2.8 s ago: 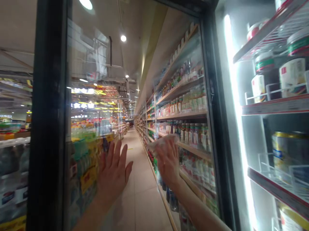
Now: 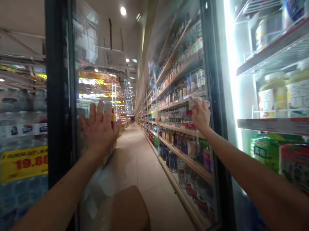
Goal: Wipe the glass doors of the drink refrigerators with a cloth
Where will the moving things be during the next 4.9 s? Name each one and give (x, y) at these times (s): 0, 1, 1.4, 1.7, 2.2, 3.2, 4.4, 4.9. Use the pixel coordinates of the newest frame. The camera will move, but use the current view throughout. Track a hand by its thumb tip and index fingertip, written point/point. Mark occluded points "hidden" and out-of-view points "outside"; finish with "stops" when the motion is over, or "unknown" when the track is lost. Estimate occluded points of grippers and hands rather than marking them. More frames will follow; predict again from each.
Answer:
white cleaning cloth: (198, 103) (199, 107) (161, 113) (111, 94) (90, 87) (107, 145) (124, 122) (139, 137)
left hand: (119, 121)/(111, 107) (122, 120)/(112, 108) (170, 125)/(168, 112) (117, 99)/(116, 91) (109, 97)/(106, 88) (104, 163)/(116, 152) (124, 136)/(131, 125) (136, 157)/(125, 138)
right hand: (190, 110)/(190, 102) (192, 114)/(190, 105) (164, 126)/(166, 111) (177, 124)/(177, 115) (175, 125)/(175, 116) (175, 129)/(175, 119) (163, 152)/(160, 139) (133, 155)/(125, 148)

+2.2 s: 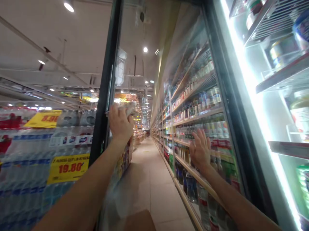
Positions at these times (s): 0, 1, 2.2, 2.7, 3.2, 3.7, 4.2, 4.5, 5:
white cleaning cloth: (124, 110) (131, 158) (145, 138) (157, 152) (176, 157) (195, 169) (224, 171) (191, 177) (211, 172)
left hand: (135, 116)/(134, 110) (127, 174)/(137, 165) (145, 150)/(151, 140) (154, 173)/(146, 152) (155, 172)/(147, 154) (156, 173)/(148, 154) (160, 175)/(149, 154) (157, 175)/(149, 155) (153, 183)/(149, 165)
right hand: (193, 143)/(192, 133) (193, 147)/(192, 136) (181, 171)/(178, 157) (152, 171)/(145, 162) (180, 172)/(171, 162) (191, 183)/(184, 170) (211, 181)/(211, 165) (189, 192)/(183, 178) (200, 188)/(196, 173)

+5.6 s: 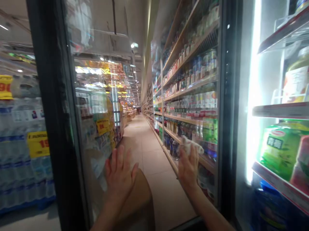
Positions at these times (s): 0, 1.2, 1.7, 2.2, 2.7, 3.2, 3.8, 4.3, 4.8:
white cleaning cloth: (191, 146) (187, 127) (151, 178) (121, 211) (163, 163) (175, 158) (191, 174) (208, 159) (193, 147)
left hand: (133, 162)/(129, 151) (137, 168)/(132, 154) (113, 208)/(114, 192) (99, 216)/(104, 196) (131, 214)/(136, 194) (140, 209)/(142, 193) (149, 189)/(148, 176) (148, 187)/(146, 174) (147, 178)/(145, 166)
right hand: (182, 161)/(182, 150) (179, 143)/(178, 131) (155, 192)/(145, 185) outside/(108, 228) (162, 187)/(152, 178) (172, 181)/(165, 171) (191, 183)/(184, 173) (198, 172)/(196, 160) (183, 161)/(182, 150)

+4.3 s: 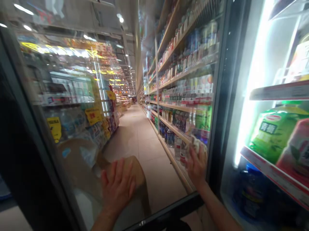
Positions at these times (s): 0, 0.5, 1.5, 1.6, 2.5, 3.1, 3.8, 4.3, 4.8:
white cleaning cloth: (198, 146) (183, 134) (180, 124) (191, 116) (187, 118) (180, 112) (170, 115) (185, 105) (162, 116)
left hand: (135, 175)/(131, 163) (133, 168)/(129, 156) (131, 155)/(124, 142) (130, 151)/(123, 137) (126, 142)/(119, 127) (126, 141)/(120, 126) (126, 141)/(120, 127) (125, 126)/(116, 108) (123, 124)/(115, 107)
right hand: (187, 159)/(186, 148) (173, 149)/(171, 138) (172, 138)/(168, 127) (180, 131)/(182, 118) (182, 130)/(181, 118) (167, 125)/(164, 113) (163, 128)/(156, 119) (173, 120)/(175, 106) (162, 125)/(156, 114)

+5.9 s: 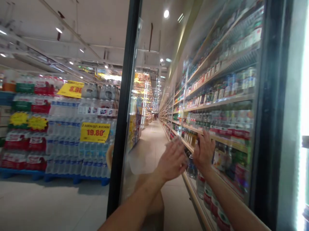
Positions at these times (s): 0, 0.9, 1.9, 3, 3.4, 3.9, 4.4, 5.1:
white cleaning cloth: (178, 148) (157, 131) (171, 137) (181, 131) (172, 125) (175, 121) (173, 115) (176, 122)
left hand: (180, 160)/(180, 153) (160, 141)/(160, 136) (167, 142)/(176, 132) (181, 138)/(188, 127) (174, 134)/(182, 124) (179, 132)/(184, 120) (177, 124)/(180, 113) (175, 130)/(182, 119)
right hand: (195, 145)/(197, 133) (193, 146)/(195, 135) (193, 145)/(194, 135) (193, 146)/(194, 135) (193, 145)/(195, 135) (197, 136)/(200, 124) (198, 132)/(201, 121) (198, 133)/(201, 121)

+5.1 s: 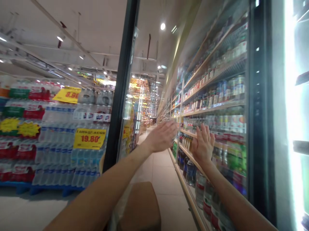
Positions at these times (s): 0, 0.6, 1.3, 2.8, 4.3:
white cleaning cloth: (171, 127) (163, 126) (168, 131) (203, 128) (187, 127)
left hand: (170, 134)/(177, 124) (163, 133)/(169, 121) (167, 137)/(173, 125) (168, 140)/(164, 122) (163, 137)/(165, 123)
right hand: (194, 137)/(196, 125) (194, 138)/(196, 126) (194, 138)/(196, 126) (195, 139)/(195, 129) (192, 139)/(185, 131)

